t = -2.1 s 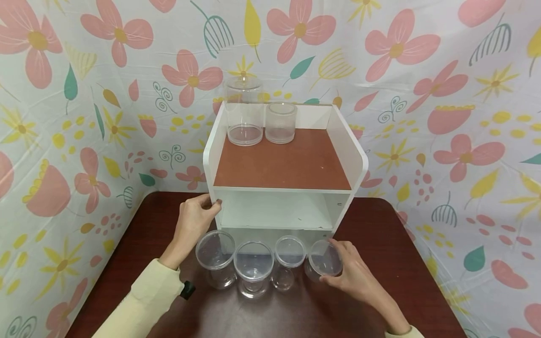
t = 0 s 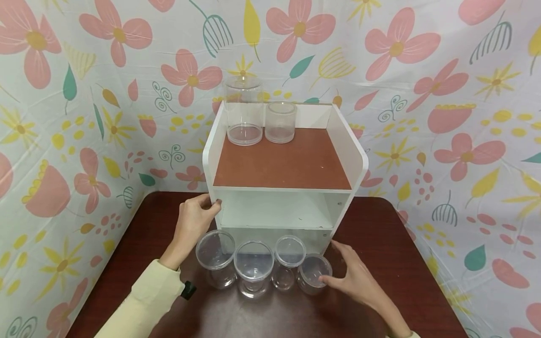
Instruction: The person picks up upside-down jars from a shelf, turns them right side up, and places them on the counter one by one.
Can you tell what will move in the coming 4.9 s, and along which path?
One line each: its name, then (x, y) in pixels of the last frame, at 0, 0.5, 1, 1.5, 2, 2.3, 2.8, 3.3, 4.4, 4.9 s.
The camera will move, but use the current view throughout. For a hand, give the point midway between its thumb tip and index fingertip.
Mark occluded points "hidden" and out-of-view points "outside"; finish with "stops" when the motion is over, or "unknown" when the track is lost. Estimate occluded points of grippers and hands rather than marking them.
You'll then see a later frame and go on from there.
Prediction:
right hand: (334, 259) (352, 229) (364, 196) (350, 151) (325, 127) (315, 121) (302, 114) (292, 114) (288, 112) (294, 113)

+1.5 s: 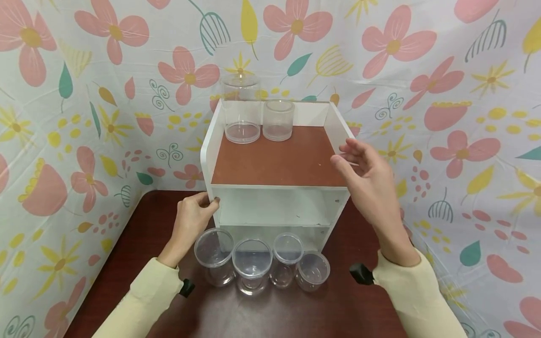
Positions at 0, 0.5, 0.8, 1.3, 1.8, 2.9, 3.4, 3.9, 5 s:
frosted plastic jar: (278, 120) (278, 120) (278, 120) (278, 120) (278, 120) (278, 120) (285, 119) (296, 127) (325, 151)
right hand: (347, 148) (322, 124) (312, 119) (300, 112) (289, 112) (286, 111) (291, 111) (303, 117) (344, 141)

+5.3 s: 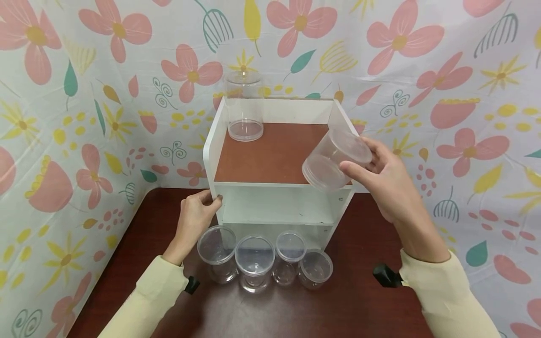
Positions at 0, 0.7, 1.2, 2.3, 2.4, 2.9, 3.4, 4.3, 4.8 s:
frosted plastic jar: (336, 160) (356, 190) (360, 205) (346, 230) (344, 231) (339, 234) (334, 237) (326, 241) (320, 241)
left hand: (230, 197) (230, 196) (230, 195) (229, 195) (229, 195) (230, 194) (232, 201) (295, 238) (307, 244)
right hand: (356, 150) (376, 181) (380, 197) (365, 222) (364, 223) (358, 227) (353, 229) (345, 233) (339, 234)

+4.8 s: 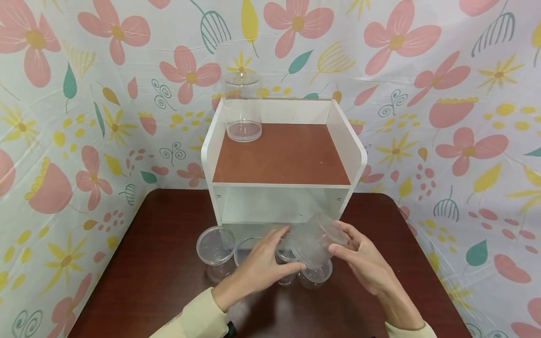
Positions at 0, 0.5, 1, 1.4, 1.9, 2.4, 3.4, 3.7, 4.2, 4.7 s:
frosted plastic jar: (318, 240) (312, 241) (309, 240) (296, 236) (283, 229) (261, 224) (205, 209) (185, 208) (165, 216) (170, 230)
left hand: (305, 244) (309, 246) (307, 244) (294, 239) (280, 230) (257, 222) (201, 207) (181, 203) (168, 206) (175, 222)
right hand: (337, 234) (333, 235) (333, 233) (354, 213) (352, 197) stops

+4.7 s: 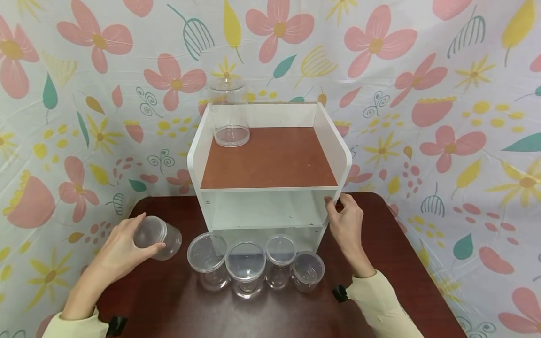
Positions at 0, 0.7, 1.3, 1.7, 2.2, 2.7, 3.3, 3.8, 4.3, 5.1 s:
frosted plastic jar: (158, 238) (162, 258) (165, 266) (168, 270) (173, 270) (174, 270) (169, 268) stops
left hand: (163, 229) (169, 250) (173, 259) (175, 261) (181, 262) (183, 261) (179, 260) (176, 260) (170, 226) (193, 111)

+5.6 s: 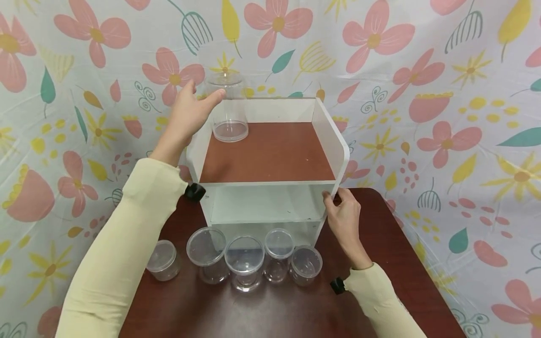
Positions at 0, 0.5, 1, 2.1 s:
left hand: (217, 83) (224, 76) (224, 82) (234, 79)

